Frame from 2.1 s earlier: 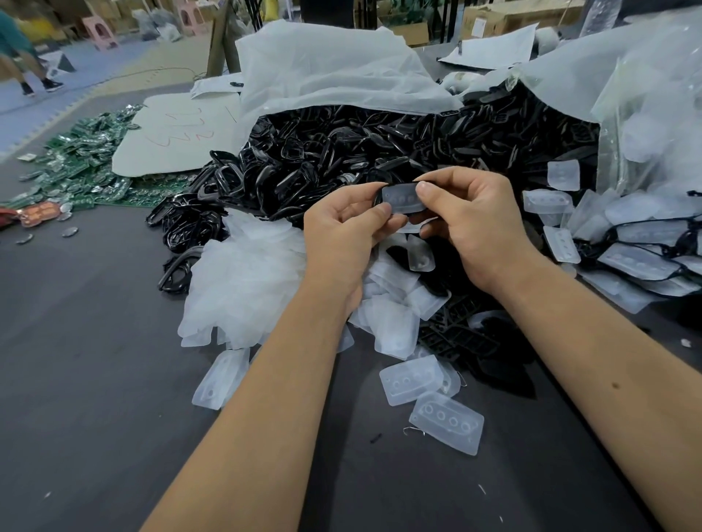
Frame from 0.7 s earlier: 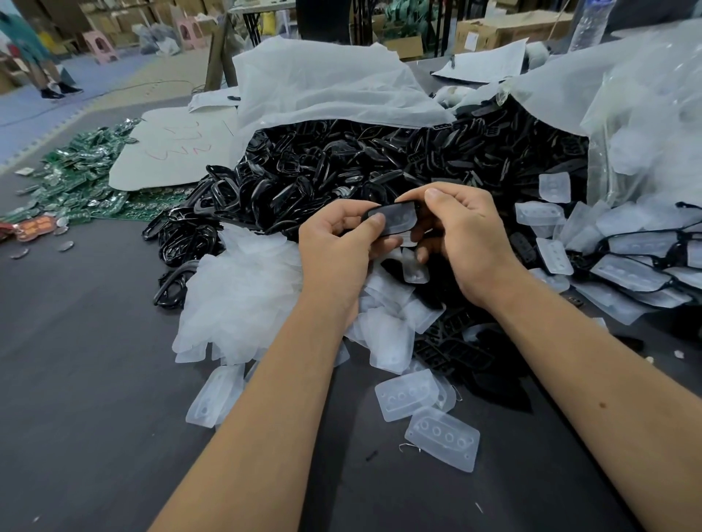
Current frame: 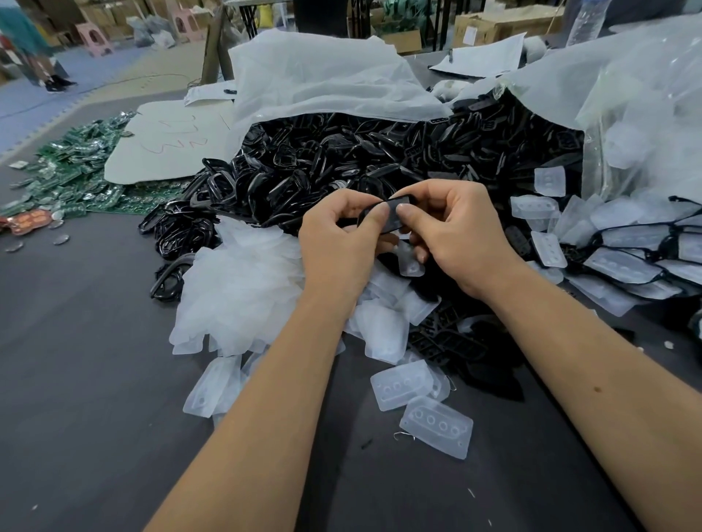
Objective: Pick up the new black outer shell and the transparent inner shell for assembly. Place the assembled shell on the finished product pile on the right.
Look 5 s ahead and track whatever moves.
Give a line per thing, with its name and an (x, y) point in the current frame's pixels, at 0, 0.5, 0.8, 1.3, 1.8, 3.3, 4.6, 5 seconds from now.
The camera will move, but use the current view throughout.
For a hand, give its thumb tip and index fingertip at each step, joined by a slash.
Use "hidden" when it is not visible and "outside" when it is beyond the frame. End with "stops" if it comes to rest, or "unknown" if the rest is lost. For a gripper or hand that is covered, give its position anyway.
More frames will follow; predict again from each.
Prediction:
black shell with transparent insert: (389, 214) (391, 216) (393, 214) (376, 215) (370, 210) (437, 213) hidden hidden
left hand: (381, 210)/(381, 210) (380, 218)/(384, 211) (376, 219)/(383, 208) (367, 216)/(375, 202) (352, 192)/(366, 196) (419, 229)/(432, 213) (410, 246)/(405, 239) (383, 201)/(391, 215)
right hand: (400, 210)/(393, 207) (400, 208)/(390, 213) (410, 203)/(390, 212) (391, 214)/(387, 200) (396, 213)/(385, 210) (470, 218)/(445, 208) (466, 224)/(436, 215) (400, 225)/(393, 214)

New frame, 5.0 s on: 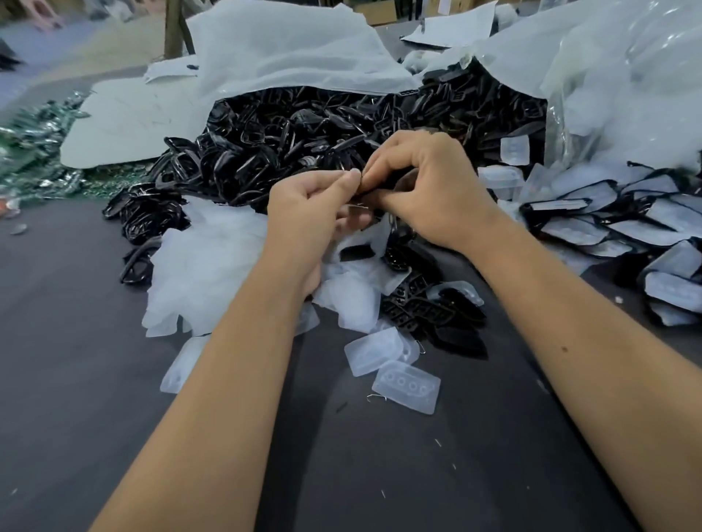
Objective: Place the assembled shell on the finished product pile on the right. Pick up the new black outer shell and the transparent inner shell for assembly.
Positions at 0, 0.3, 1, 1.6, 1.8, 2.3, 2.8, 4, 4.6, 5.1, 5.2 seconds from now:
black outer shell: (362, 197) (337, 179) (341, 188) (338, 189) (340, 187) (348, 190) (342, 184) (328, 179) (329, 180) (348, 193) (348, 192)
black button insert: hidden hidden hidden (376, 181) (365, 176) (351, 181) (342, 182) hidden hidden hidden hidden
transparent inner shell: hidden hidden hidden hidden hidden hidden hidden (356, 194) (390, 169) stops
left hand: (352, 175)/(361, 189) (329, 192)/(329, 181) (326, 186)/(325, 181) (315, 196)/(328, 181) (322, 195)/(335, 177) (340, 195)/(343, 190) (341, 193)/(329, 186) (322, 187)/(324, 169) (320, 187)/(321, 174) (341, 199)/(344, 181) (340, 201)/(346, 183)
right hand: (369, 198)/(362, 188) (369, 243)/(387, 230) (371, 245)/(367, 223) (386, 172)/(384, 181) (381, 174)/(376, 175) (361, 176)/(366, 173) (366, 171)/(349, 171) (344, 207)/(368, 196) (393, 158)/(385, 163) (379, 189)/(387, 182) (379, 185)/(391, 181)

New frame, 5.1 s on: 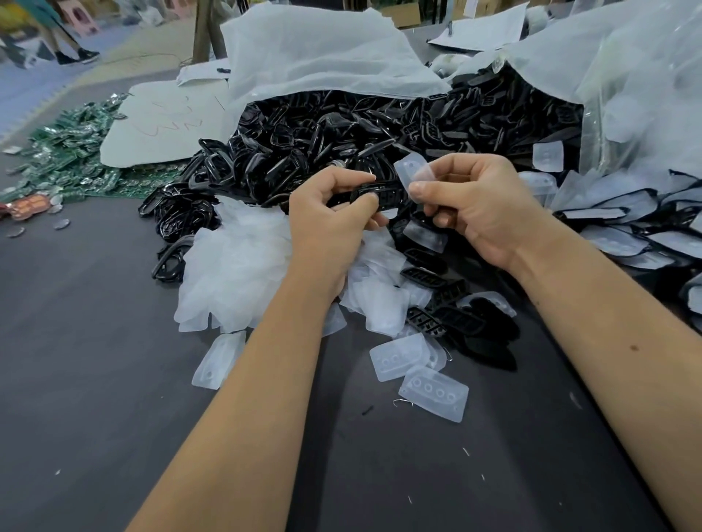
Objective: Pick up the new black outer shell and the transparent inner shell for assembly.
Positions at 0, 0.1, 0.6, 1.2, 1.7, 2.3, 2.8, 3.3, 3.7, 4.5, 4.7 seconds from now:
black outer shell: (376, 196) (377, 196) (377, 194) (377, 198) (382, 196) (401, 195) (398, 196) (397, 194) (395, 196) stops
transparent inner shell: (416, 176) (415, 175) (426, 169) (398, 178) (390, 197) (401, 195) (398, 197) (397, 194) (396, 197) stops
left hand: (369, 203)/(372, 185) (368, 204)/(375, 187) (369, 203)/(369, 180) (376, 204)/(374, 183) (389, 198)/(379, 180) (365, 203)/(381, 188) (380, 196)/(380, 192) (381, 190)/(377, 190) (382, 198)/(378, 194) (381, 199)/(375, 192) (383, 205)/(378, 190)
right hand: (408, 193)/(417, 186) (408, 189)/(421, 186) (417, 178)/(431, 175) (405, 174)/(402, 176) (386, 195)/(411, 184) (400, 191)/(413, 184) (401, 192)/(407, 188) (407, 192)/(403, 184) (411, 187)/(401, 184) (405, 184)/(401, 185) (404, 193)/(400, 187)

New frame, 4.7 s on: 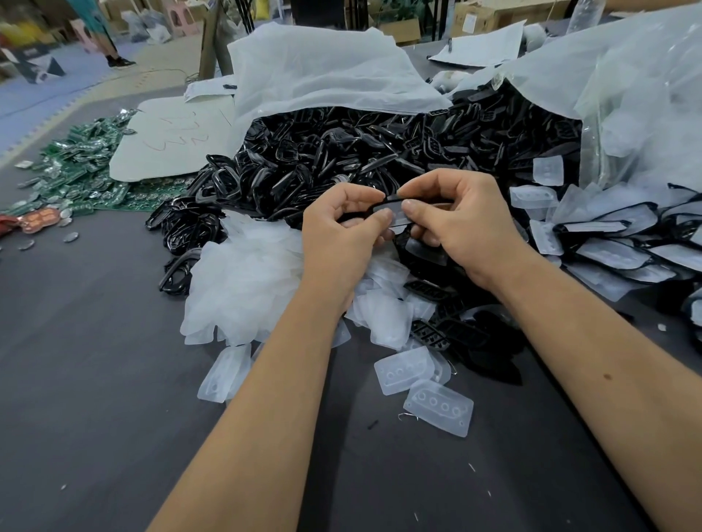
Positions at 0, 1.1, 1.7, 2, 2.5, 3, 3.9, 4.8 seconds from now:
black outer shell: (394, 212) (392, 200) (404, 198) (405, 191) (396, 182) (386, 206) (394, 208) (394, 208)
left hand: (386, 218)/(381, 204) (375, 198)/(383, 185) (399, 208)/(395, 196) (393, 200)/(396, 207) (384, 195)/(387, 203) (379, 203)/(380, 198) (385, 208)/(383, 204) (389, 209)/(390, 206)
right hand: (407, 206)/(403, 201) (403, 192)/(396, 207) (410, 195)/(413, 178) (413, 187)/(420, 165) (401, 199)/(405, 178) (436, 202)/(409, 182) (407, 197)/(412, 196) (409, 201)/(401, 204)

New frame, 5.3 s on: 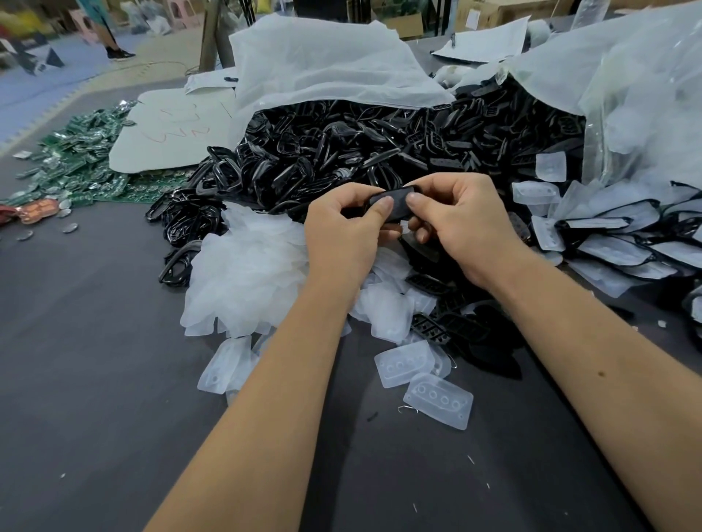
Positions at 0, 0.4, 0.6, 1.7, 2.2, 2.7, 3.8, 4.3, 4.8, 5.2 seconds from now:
black outer shell: (393, 204) (390, 207) (391, 208) (375, 205) (387, 193) (384, 194) (384, 201) (399, 195) (400, 206) (400, 209)
transparent inner shell: (395, 205) (391, 209) (392, 209) (377, 203) hidden hidden (381, 196) (399, 196) (400, 209) (400, 211)
left hand: (384, 206)/(388, 201) (384, 212)/(387, 198) (386, 212)/(389, 199) (364, 205)/(376, 195) (366, 176)/(383, 189) (363, 171)/(381, 192) (373, 184)/(369, 208) (385, 198)/(383, 205) (388, 201)/(383, 208) (388, 202)/(380, 212)
right hand: (412, 199)/(400, 201) (406, 199)/(401, 202) (407, 195)/(406, 202) (391, 206)/(383, 196) (397, 202)/(393, 200) (402, 194)/(400, 181) (413, 187)/(392, 195) (401, 186)/(411, 190) (408, 196)/(413, 206) (405, 202)/(417, 211)

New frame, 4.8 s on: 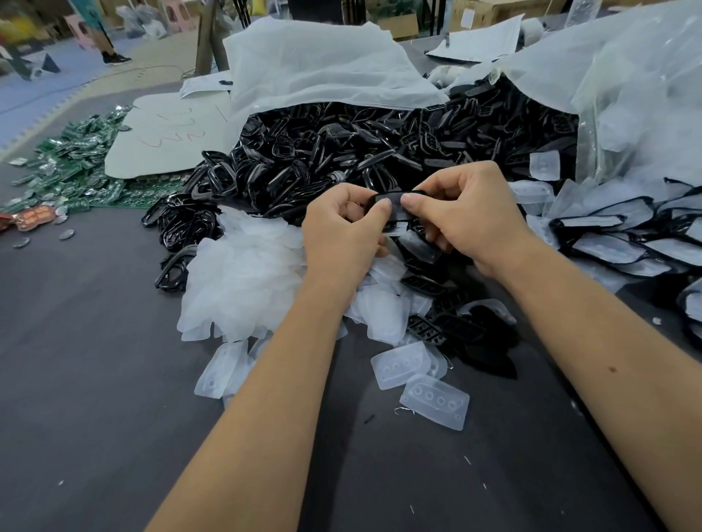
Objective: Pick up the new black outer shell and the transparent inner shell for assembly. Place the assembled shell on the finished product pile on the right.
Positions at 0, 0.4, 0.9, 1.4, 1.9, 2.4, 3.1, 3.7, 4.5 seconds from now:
black outer shell: (395, 207) (395, 210) (435, 190) hidden hidden hidden hidden hidden hidden
transparent inner shell: (395, 210) (395, 212) (435, 190) hidden hidden hidden hidden hidden hidden
black outer shell: hidden hidden hidden hidden hidden (398, 220) (378, 200) (380, 200) (377, 206)
black button insert: hidden hidden hidden hidden hidden (442, 211) (405, 176) (398, 187) (382, 200)
left hand: (383, 202)/(378, 209) (383, 203)/(375, 213) (416, 181)/(405, 197) (615, 159)/(568, 197) (428, 231)/(421, 220) (394, 227)/(387, 221) (357, 184)/(362, 207) (347, 196)/(361, 204) (361, 211)/(368, 210)
right hand: (402, 196)/(408, 206) (400, 203)/(412, 212) (442, 216)/(431, 182) (668, 193)/(630, 160) (478, 211)/(449, 202) (449, 217)/(436, 199) (399, 188)/(397, 188) (407, 199)/(393, 175) (386, 198)/(400, 195)

